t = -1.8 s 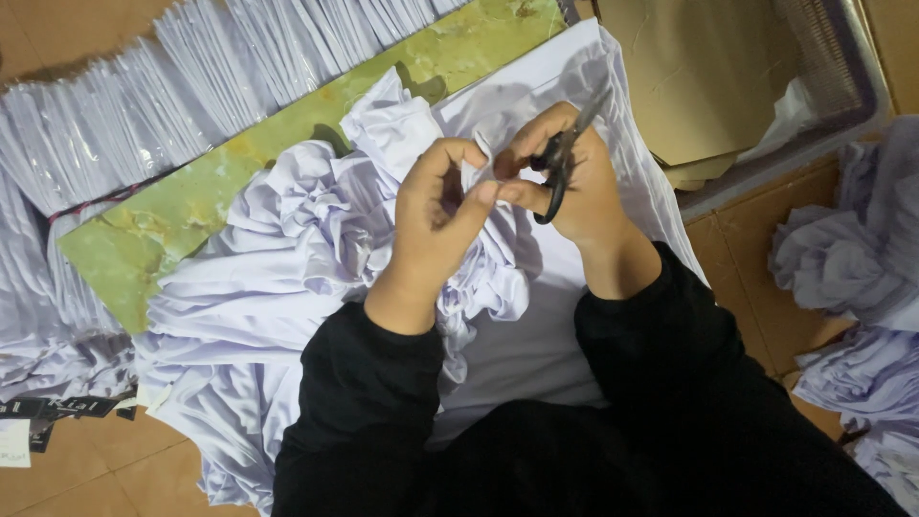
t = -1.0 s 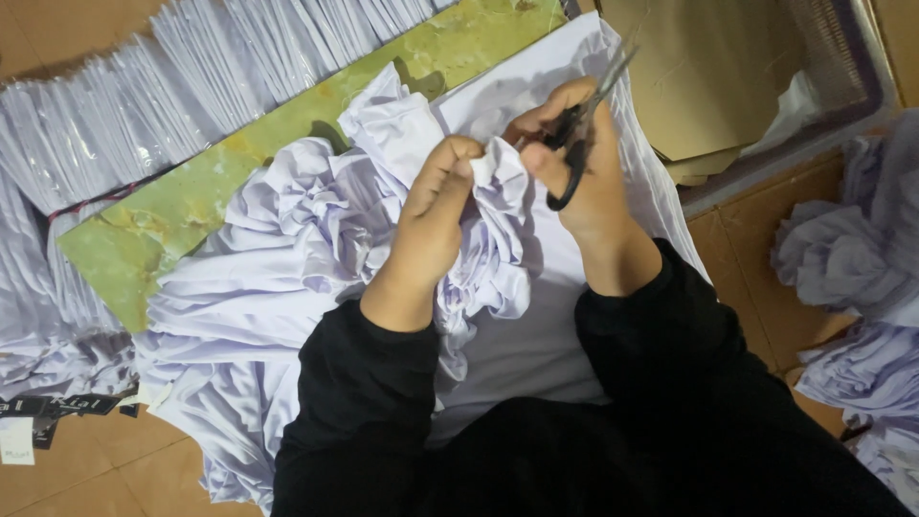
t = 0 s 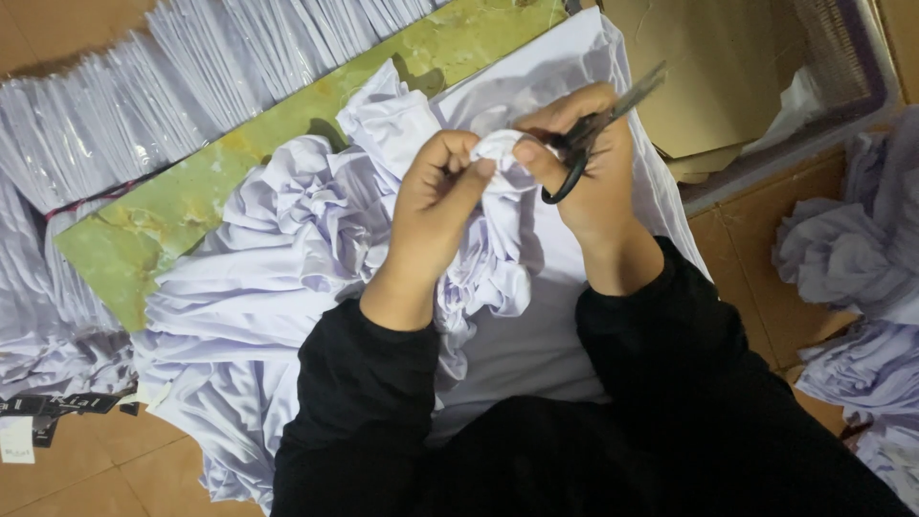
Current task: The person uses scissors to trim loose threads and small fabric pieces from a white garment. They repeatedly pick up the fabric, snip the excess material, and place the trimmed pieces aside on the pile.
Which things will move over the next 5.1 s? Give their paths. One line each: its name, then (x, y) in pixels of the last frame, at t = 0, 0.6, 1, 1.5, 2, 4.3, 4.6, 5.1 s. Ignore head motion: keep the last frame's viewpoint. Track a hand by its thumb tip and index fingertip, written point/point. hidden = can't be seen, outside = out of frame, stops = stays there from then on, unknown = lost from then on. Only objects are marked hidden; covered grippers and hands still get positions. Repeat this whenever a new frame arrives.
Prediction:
black-handled scissors: (584, 136) (579, 171) (569, 155) (501, 171) (503, 170) (716, 71) (585, 110) (625, 98)
white garment: (491, 237) (484, 241) (466, 238) (467, 238) (468, 238) (483, 252) (494, 266) (457, 287)
left hand: (490, 159)/(489, 165) (495, 162)/(500, 157) (439, 138)/(455, 139) (442, 146)/(449, 141) (444, 150)/(452, 147) (450, 185)/(462, 172) (502, 186)/(506, 183) (448, 166)/(397, 121)
right hand: (518, 144)/(554, 124) (515, 147)/(548, 145) (521, 137)/(545, 130) (480, 185)/(503, 167) (484, 186)/(500, 163) (708, 48)/(701, 37) (571, 91)/(581, 58) (613, 69)/(603, 52)

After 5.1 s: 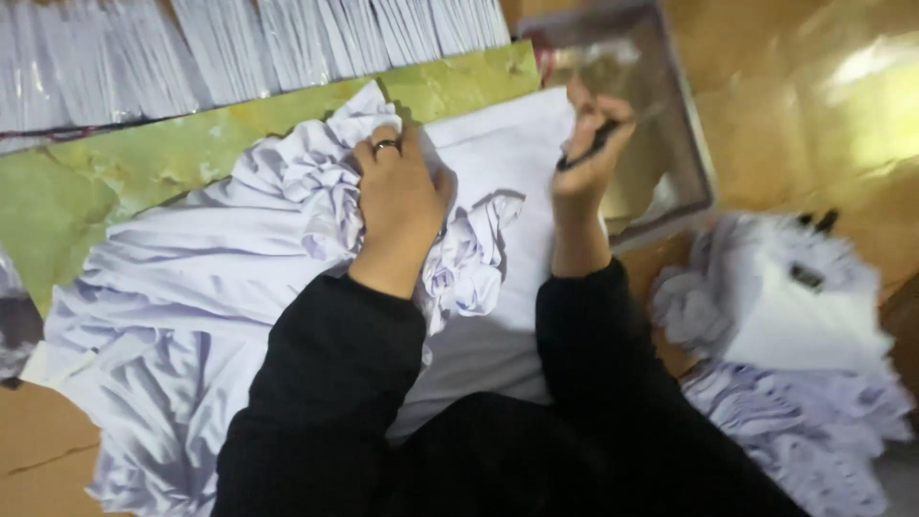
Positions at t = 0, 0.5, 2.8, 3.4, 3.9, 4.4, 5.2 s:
black-handled scissors: (593, 141) (637, 73) (637, 198) (560, 169) (583, 199) (632, 191) (594, 166)
white garment: (467, 261) (467, 261) (467, 261) (467, 261) (482, 235) (471, 237) (460, 242)
left hand: (444, 172)/(407, 125) (447, 180)/(417, 148) (588, 419)/(587, 384) (384, 136)/(340, 128) (488, 169)/(493, 160) (513, 248)/(527, 240) (410, 151)/(383, 136)
right hand: (588, 118)/(581, 107) (619, 76)/(616, 80) (636, 179)/(626, 162) (555, 175)/(537, 160) (533, 206)/(574, 174) (629, 168)/(635, 167) (590, 156)/(569, 150)

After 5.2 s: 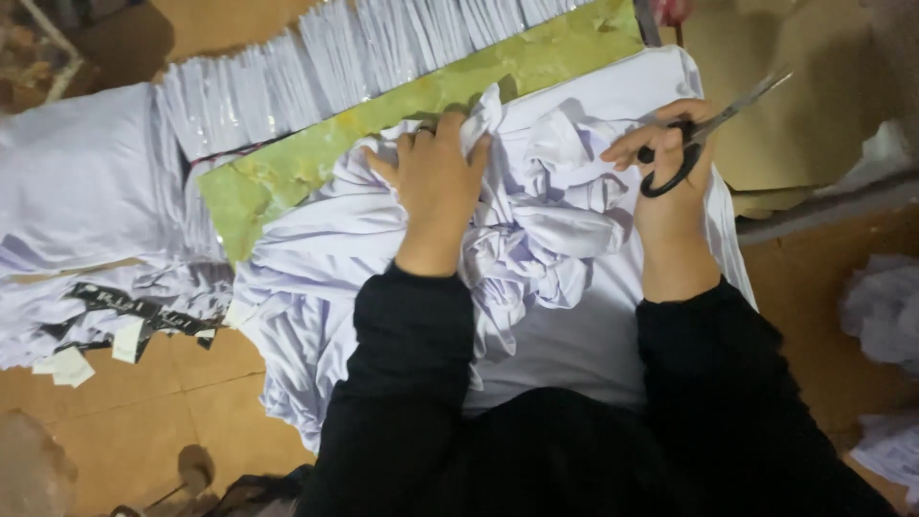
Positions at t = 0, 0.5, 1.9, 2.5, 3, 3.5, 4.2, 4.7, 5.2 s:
black-handled scissors: (689, 139) (688, 140) (685, 194) (680, 172) (677, 196) (558, 265) (687, 180) (547, 292) (509, 316)
white garment: (538, 230) (527, 227) (523, 227) (501, 235) (504, 274) (468, 280) (513, 270) (481, 274) (453, 286)
left hand: (484, 140)/(460, 128) (485, 164)/(460, 89) (454, 134)/(442, 96) (408, 237)/(418, 223) (477, 289)/(474, 254) (432, 254)/(432, 249) (482, 277)/(473, 239) (340, 257)/(309, 242) (431, 314)/(392, 212)
right hand: (676, 130)/(661, 121) (676, 127)/(659, 121) (668, 190)/(646, 183) (670, 159)/(642, 145) (669, 169)/(632, 178) (521, 279)/(513, 263) (650, 172)/(662, 181) (542, 324)/(513, 312) (501, 343)/(511, 311)

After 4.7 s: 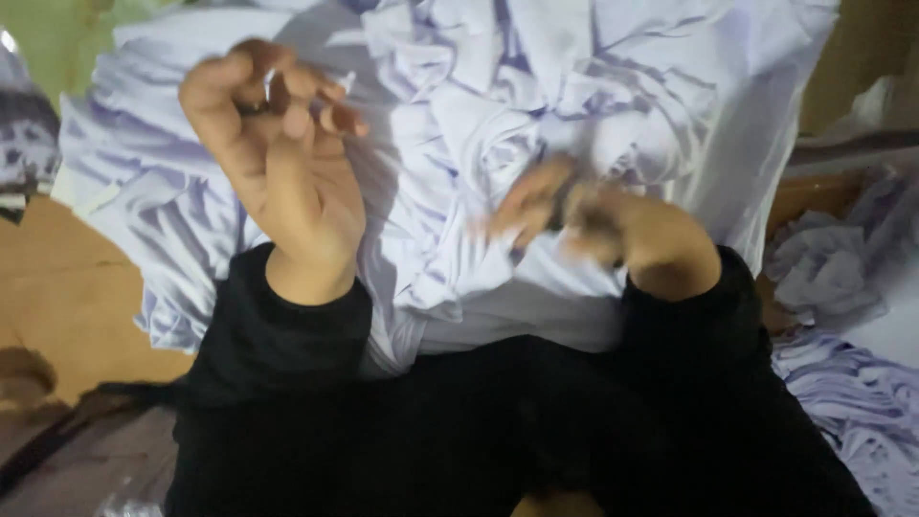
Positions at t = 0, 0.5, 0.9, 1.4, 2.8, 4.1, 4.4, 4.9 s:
black-handled scissors: (574, 211) (505, 230) (702, 138) (621, 159) (738, 68) (867, 85) (863, 108) (650, 76)
white garment: (488, 172) (443, 183) (511, 166) (516, 180) (407, 110) (593, 94) (599, 124) (576, 123)
left hand: (297, 110)/(245, 67) (414, 219)/(385, 45) (404, 215)/(409, 116) (453, 240)/(496, 123) (397, 216)/(270, 132) (558, 137)/outside (548, 149)/outside (533, 48)/outside
right hand: (562, 250)/(521, 230) (489, 262)/(508, 224) (639, 105)/(700, 96) (580, 189)/(575, 135) (745, 71)/(685, 41) (894, 56)/(843, 39) (838, 75)/(832, 56) (596, 54)/(635, 48)

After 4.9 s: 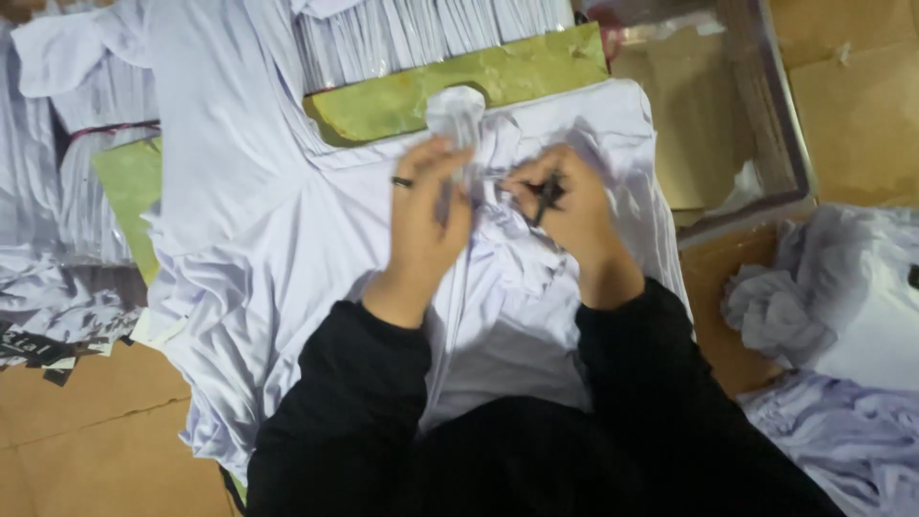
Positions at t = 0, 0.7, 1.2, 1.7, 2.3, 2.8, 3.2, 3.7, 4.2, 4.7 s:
black-handled scissors: (546, 194) (556, 210) (574, 187) (569, 201) (571, 216) (563, 185) (523, 201) (517, 202) (570, 190) (598, 169)
white garment: (505, 230) (506, 241) (510, 235) (512, 239) (516, 249) (508, 237) (499, 236) (499, 238) (506, 235) (502, 230)
left hand: (463, 190)/(474, 154) (480, 198)/(499, 151) (489, 204)/(477, 193) (494, 220)/(488, 165) (502, 214)/(510, 210) (487, 184)/(477, 182) (475, 174)/(472, 179) (477, 181)/(475, 187) (479, 182)/(474, 182) (415, 179)/(412, 140)
right hand: (508, 187)/(531, 180) (510, 198)/(536, 200) (523, 195)/(551, 183) (514, 190)/(545, 193) (517, 194)/(549, 203) (519, 177)/(547, 174) (501, 213)/(522, 193) (499, 211)/(521, 200) (534, 174)/(547, 161) (559, 168)/(573, 147)

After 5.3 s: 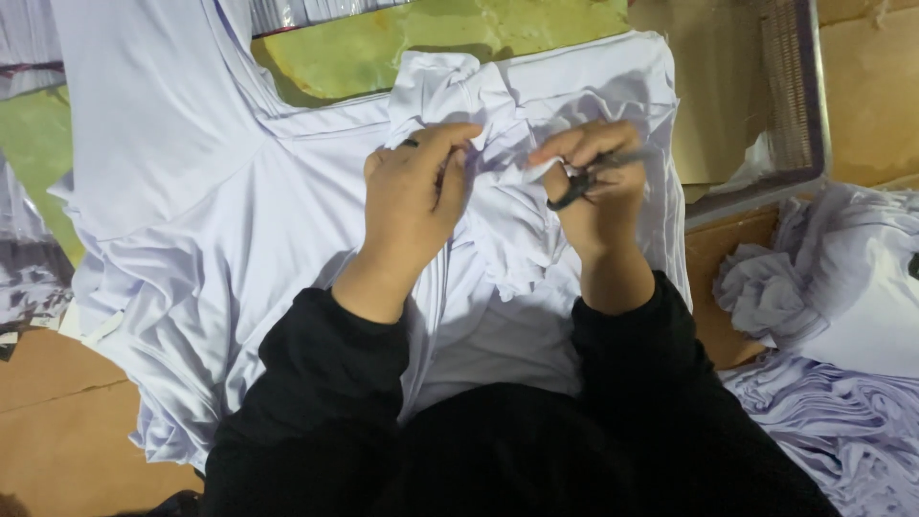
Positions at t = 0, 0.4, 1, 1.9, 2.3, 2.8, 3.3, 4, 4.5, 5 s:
black-handled scissors: (583, 178) (585, 173) (562, 184) (518, 181) (517, 180) (517, 181) (517, 182) (550, 168) (665, 141) (588, 181)
white garment: (505, 215) (508, 216) (494, 212) (488, 218) (488, 219) (488, 220) (488, 221) (496, 215) (521, 220) (514, 219)
left hand: (458, 157)/(476, 138) (501, 189)/(478, 186) (460, 147)/(447, 173) (451, 139)/(448, 172) (451, 146)/(454, 182) (455, 151)/(451, 182) (462, 156)/(454, 184) (462, 153)/(458, 183) (478, 167)/(461, 193) (486, 172)/(472, 195)
right hand: (526, 158)/(565, 162) (533, 150)/(573, 155) (517, 165)/(547, 156) (504, 187)/(520, 170) (504, 186)/(520, 167) (504, 191)/(517, 170) (507, 193)/(515, 173) (512, 163)/(529, 147) (624, 122)/(628, 129) (529, 157)/(549, 170)

